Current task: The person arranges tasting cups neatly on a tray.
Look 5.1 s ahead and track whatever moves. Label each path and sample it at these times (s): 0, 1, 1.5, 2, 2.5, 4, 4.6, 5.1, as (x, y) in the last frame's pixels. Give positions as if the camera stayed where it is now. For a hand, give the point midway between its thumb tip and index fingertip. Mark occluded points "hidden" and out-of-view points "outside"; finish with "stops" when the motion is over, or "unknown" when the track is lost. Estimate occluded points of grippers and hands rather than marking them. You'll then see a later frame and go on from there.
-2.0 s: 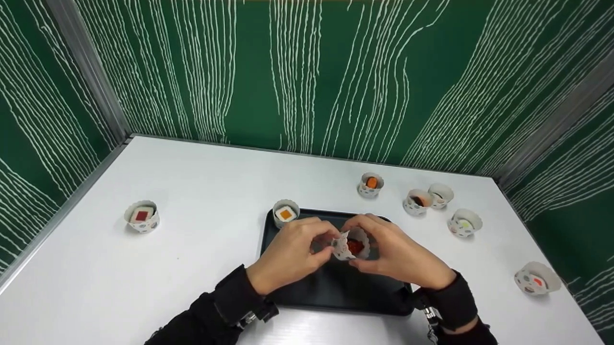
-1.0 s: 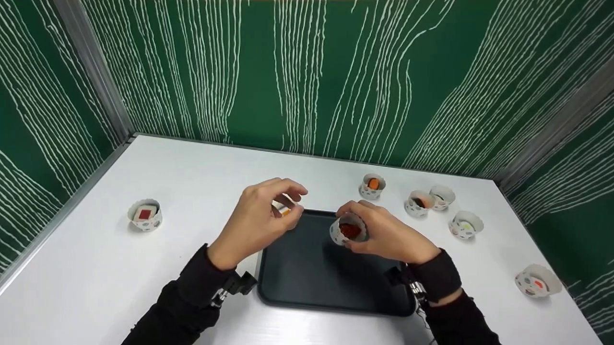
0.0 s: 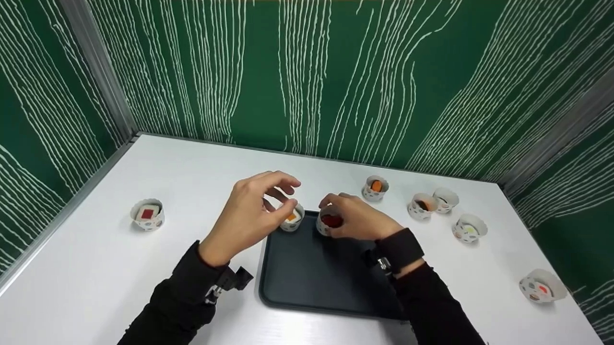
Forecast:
left hand: (310, 193) (310, 195) (311, 196) (312, 197) (314, 202) (285, 210) (223, 188) (186, 189)
right hand: (337, 217) (328, 218) (328, 216) (334, 213) (352, 218) (373, 235) stops

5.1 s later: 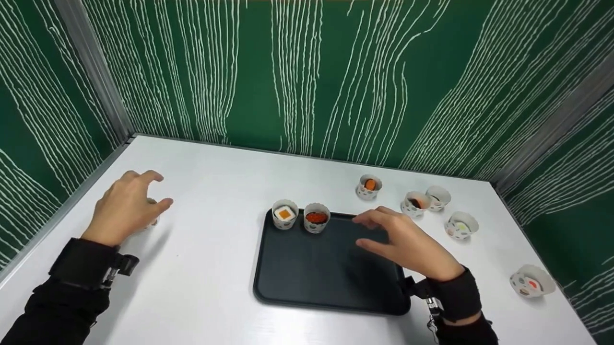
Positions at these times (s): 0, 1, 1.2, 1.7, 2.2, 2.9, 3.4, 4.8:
paper cup with red-centered square sushi: (150, 216) (144, 213) (144, 213) (145, 211) (153, 211) (190, 204) (231, 205) (319, 222)
left hand: (180, 188) (157, 204) (157, 204) (160, 206) (167, 206) (203, 201) (243, 204) (336, 223)

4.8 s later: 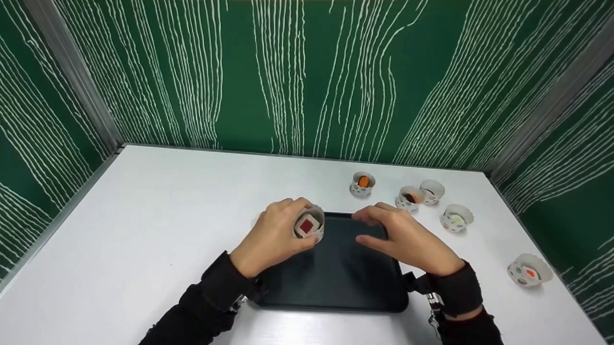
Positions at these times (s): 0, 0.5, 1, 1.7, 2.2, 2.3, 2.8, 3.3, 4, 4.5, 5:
paper cup with red-centered square sushi: (308, 224) (326, 230) (330, 233) (335, 235) (335, 233) (336, 232) (341, 233) (343, 233) (348, 236) stops
left hand: (328, 223) (345, 227) (351, 230) (350, 235) (345, 230) (345, 229) (346, 226) (345, 229) (349, 232) (350, 236) (336, 219)
right hand: (367, 227) (366, 228) (362, 231) stops

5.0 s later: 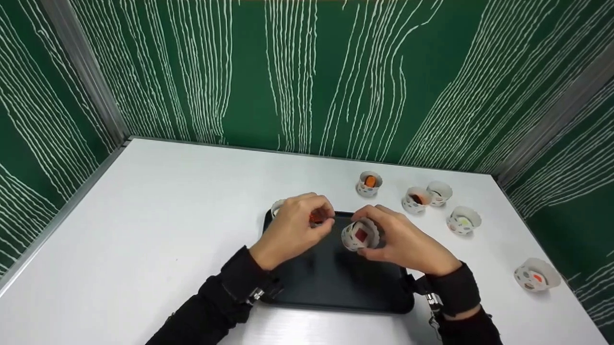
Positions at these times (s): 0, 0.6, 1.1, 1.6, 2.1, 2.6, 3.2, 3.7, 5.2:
paper cup with red-centered square sushi: (361, 235) (358, 226) (351, 223) stops
left hand: (345, 218) (327, 201) stops
right hand: (367, 235) (364, 224) (358, 220) (355, 218) (354, 216) (353, 217) (354, 213) (365, 198) (371, 182)

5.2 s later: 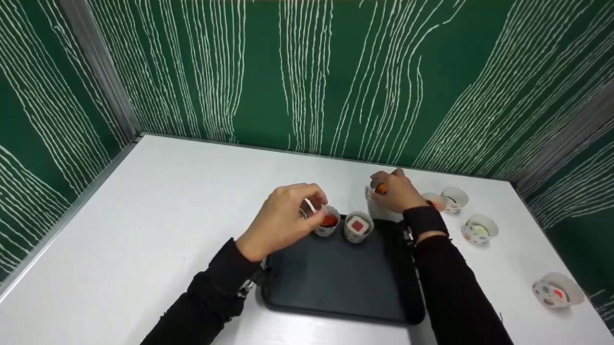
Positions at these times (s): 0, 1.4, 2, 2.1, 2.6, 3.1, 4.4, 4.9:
paper cup with oval orange sushi: (380, 190) (386, 189) (380, 191) (378, 192) (370, 199) (360, 209) (346, 215) (345, 214)
right hand: (383, 186) (390, 183) (383, 184) (382, 185) (374, 193) (364, 201) (351, 209) (355, 211)

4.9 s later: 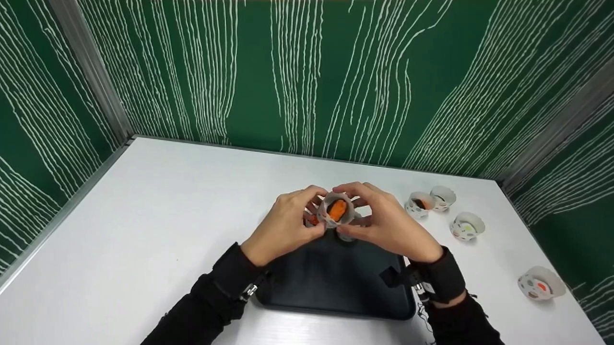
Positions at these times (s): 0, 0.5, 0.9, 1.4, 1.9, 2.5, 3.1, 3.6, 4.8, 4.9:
paper cup with oval orange sushi: (336, 210) (331, 211) (329, 216) (330, 227) (335, 233) (368, 240) (394, 234) (397, 230) (390, 234) (390, 234)
left hand: (339, 209) (343, 212) (347, 216) (353, 224) (357, 232) (388, 242) (410, 234) (411, 230) (405, 235) (404, 235)
right hand: (347, 209) (353, 211) (358, 219) (358, 230) (386, 223) (441, 207) (467, 205) (465, 207) (452, 208) (452, 208)

